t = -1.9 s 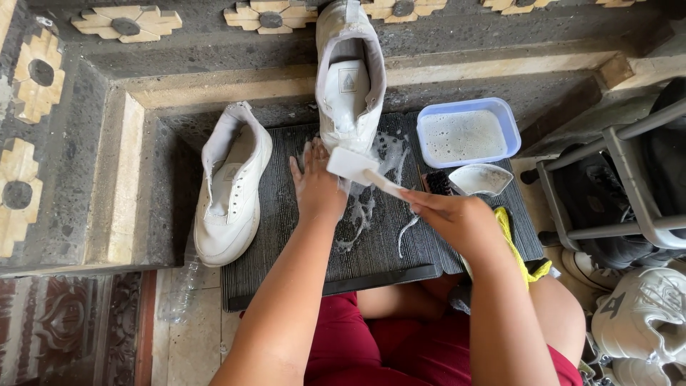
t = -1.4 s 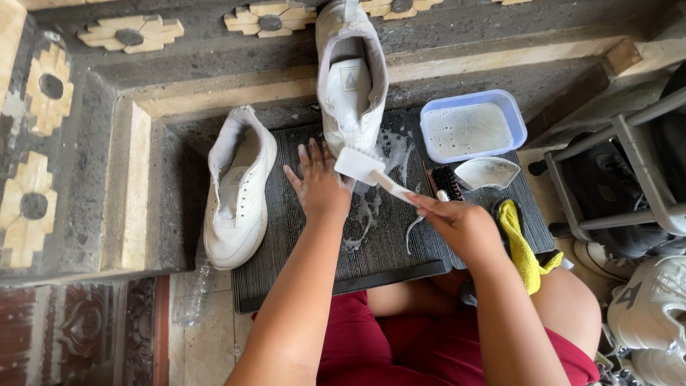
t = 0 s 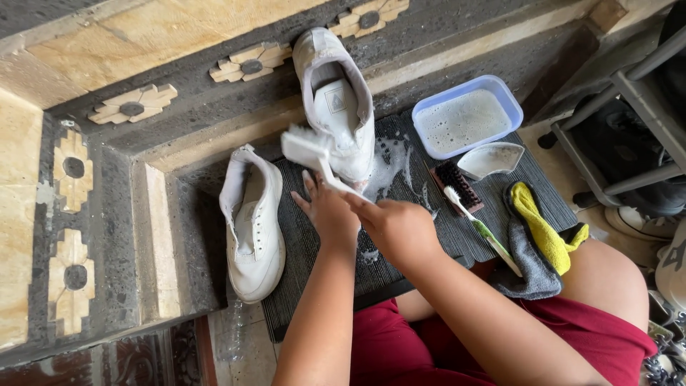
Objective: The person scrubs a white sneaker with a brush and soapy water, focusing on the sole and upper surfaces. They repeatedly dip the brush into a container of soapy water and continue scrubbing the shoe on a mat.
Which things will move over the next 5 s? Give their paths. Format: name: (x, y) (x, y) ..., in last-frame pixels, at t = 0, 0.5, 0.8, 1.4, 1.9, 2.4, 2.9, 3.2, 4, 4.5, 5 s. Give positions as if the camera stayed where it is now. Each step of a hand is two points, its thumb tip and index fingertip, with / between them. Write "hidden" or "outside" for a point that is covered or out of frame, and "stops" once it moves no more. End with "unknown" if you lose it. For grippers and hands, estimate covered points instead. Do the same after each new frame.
white long-handled scrub brush: (327, 170) (333, 176) (354, 170) (343, 148) (345, 143) (318, 128) (312, 111) (312, 140) (418, 75) (424, 95) (427, 143)
left hand: (347, 197)/(328, 172) (357, 200)/(335, 177) (370, 195)/(341, 172) (373, 186)/(346, 161) (368, 190)/(350, 165) (362, 189)/(339, 178) (354, 193)/(342, 177) (366, 183)/(335, 171) (376, 172)/(335, 153) (379, 172)/(338, 158) (380, 176)/(341, 163)
right hand: (365, 212)/(350, 196) (375, 222)/(356, 205) (392, 223)/(379, 205) (366, 207)/(367, 194) (367, 210)/(376, 194) (321, 192)/(330, 182) (320, 181)/(328, 174) (338, 203)/(343, 191) (453, 120)/(451, 109) (452, 141)/(453, 129) (461, 180)/(458, 174)

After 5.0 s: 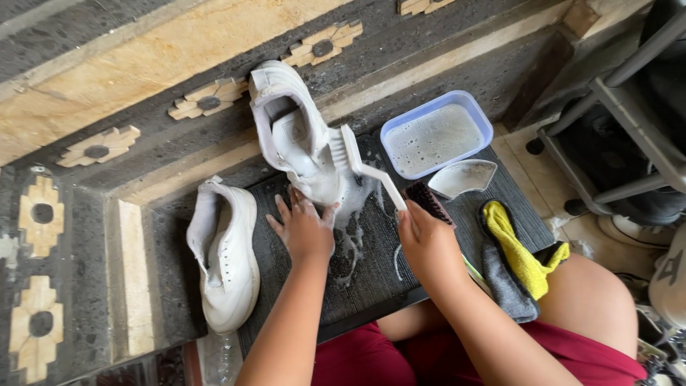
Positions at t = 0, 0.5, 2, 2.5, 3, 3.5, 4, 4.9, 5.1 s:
white long-handled scrub brush: (371, 172) (391, 203) (402, 180) (425, 164) (450, 156) (360, 121) (372, 151) (367, 129) (366, 133)
white laceless sneaker: (296, 134) (296, 134) (296, 134) (296, 134) (296, 134) (294, 145) stops
left hand: (333, 203)/(296, 190) (328, 199)/(279, 180) (385, 196)/(373, 169) (386, 198)/(373, 172) (339, 196)/(264, 192) (343, 198)/(292, 184) (347, 200)/(296, 186) (349, 198)/(298, 183) (347, 197)/(298, 179)
right hand: (403, 210)/(405, 201) (425, 242)/(426, 218) (425, 229)/(421, 230) (466, 222)/(461, 216) (473, 209)/(479, 220) (395, 167)/(379, 146) (407, 189)/(399, 170) (404, 174)/(400, 155) (404, 174)/(400, 155)

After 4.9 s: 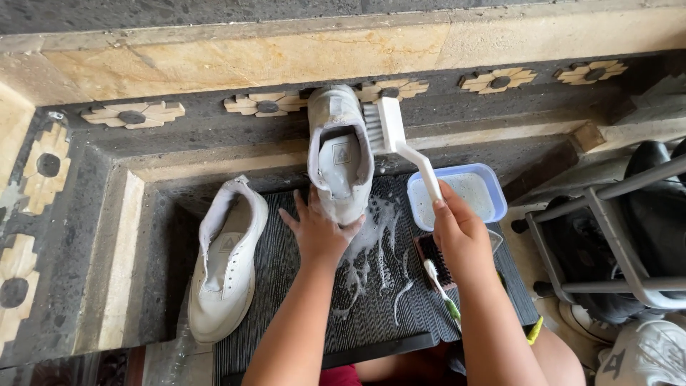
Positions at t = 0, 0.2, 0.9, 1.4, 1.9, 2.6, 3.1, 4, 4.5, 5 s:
white long-handled scrub brush: (414, 157) (413, 160) (426, 164) (442, 105) (433, 110) (429, 114) (431, 160) (417, 127) (398, 192) (394, 199)
white laceless sneaker: (341, 155) (339, 156) (343, 157) (343, 151) (347, 154) (351, 151) (355, 173) (343, 151) (339, 146) (339, 136)
left hand: (366, 217)/(317, 190) (362, 216)/(316, 185) (352, 208)/(321, 194) (344, 194)/(322, 170) (342, 194)/(323, 171) (333, 190)/(323, 167) (331, 199)/(332, 178) (337, 187)/(321, 162) (359, 206)/(309, 164) (350, 182)/(311, 176)
right hand: (441, 207)/(436, 189) (442, 207)/(437, 189) (449, 212)/(443, 193) (468, 173)/(471, 143) (475, 175)/(473, 148) (477, 168)/(469, 141) (496, 208)/(482, 170) (451, 177)/(443, 149) (418, 238)/(413, 216) (412, 245)/(411, 221)

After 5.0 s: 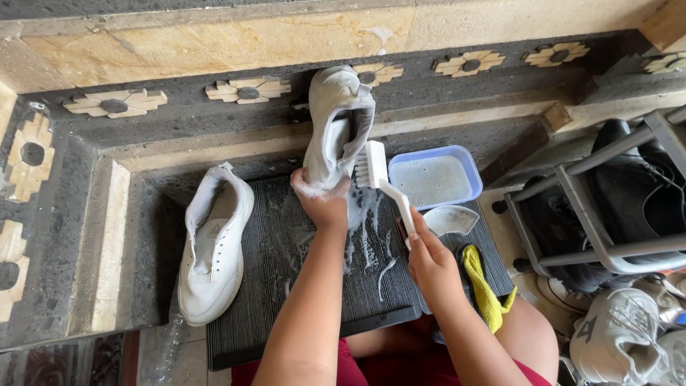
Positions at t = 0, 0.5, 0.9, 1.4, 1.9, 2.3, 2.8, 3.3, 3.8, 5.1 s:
white long-handled scrub brush: (393, 193) (397, 197) (404, 191) (406, 188) (409, 192) (409, 191) (406, 189) (432, 180) (418, 187) (416, 184)
white laceless sneaker: (338, 130) (315, 139) (294, 128) (301, 122) (296, 116) (305, 115) (279, 116) stops
left hand: (347, 177)/(308, 171) (333, 187)/(301, 177) (321, 169)/(306, 165) (328, 170)/(280, 159) (335, 170)/(273, 162) (335, 177)/(276, 161) (316, 193)/(275, 180) (371, 188)/(366, 175) (374, 192)/(366, 160) (374, 187)/(358, 160)
right hand: (413, 239)/(411, 214) (418, 239)/(416, 215) (425, 235)/(424, 210) (426, 233)/(426, 207) (426, 235)/(426, 208) (426, 232)/(425, 207) (422, 229)/(421, 204) (439, 228)/(446, 200) (425, 230)/(437, 203) (436, 215)/(429, 196)

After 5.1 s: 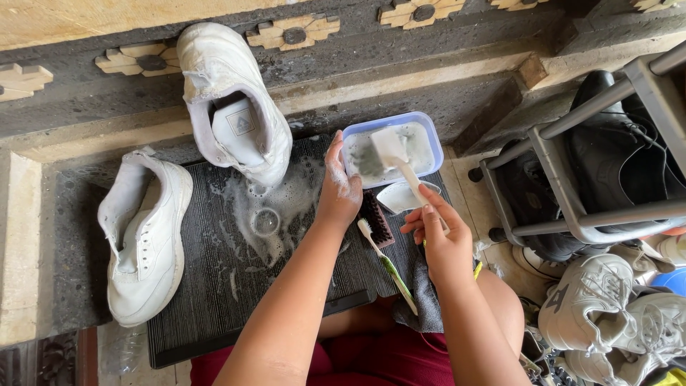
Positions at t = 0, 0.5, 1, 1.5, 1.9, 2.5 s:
white long-handled scrub brush: (408, 174) (407, 171) (420, 162) (432, 165) (431, 163) (455, 149)
left hand: (361, 179)/(341, 147) (356, 172)/(343, 141) (355, 173)/(347, 137) (357, 173)/(351, 138) (359, 173)/(351, 138) (325, 206)/(332, 183)
right hand: (432, 209)/(424, 187) (433, 208)/(424, 186) (444, 210)/(440, 184) (450, 210)/(449, 185) (439, 205)/(444, 182) (459, 188)/(469, 175)

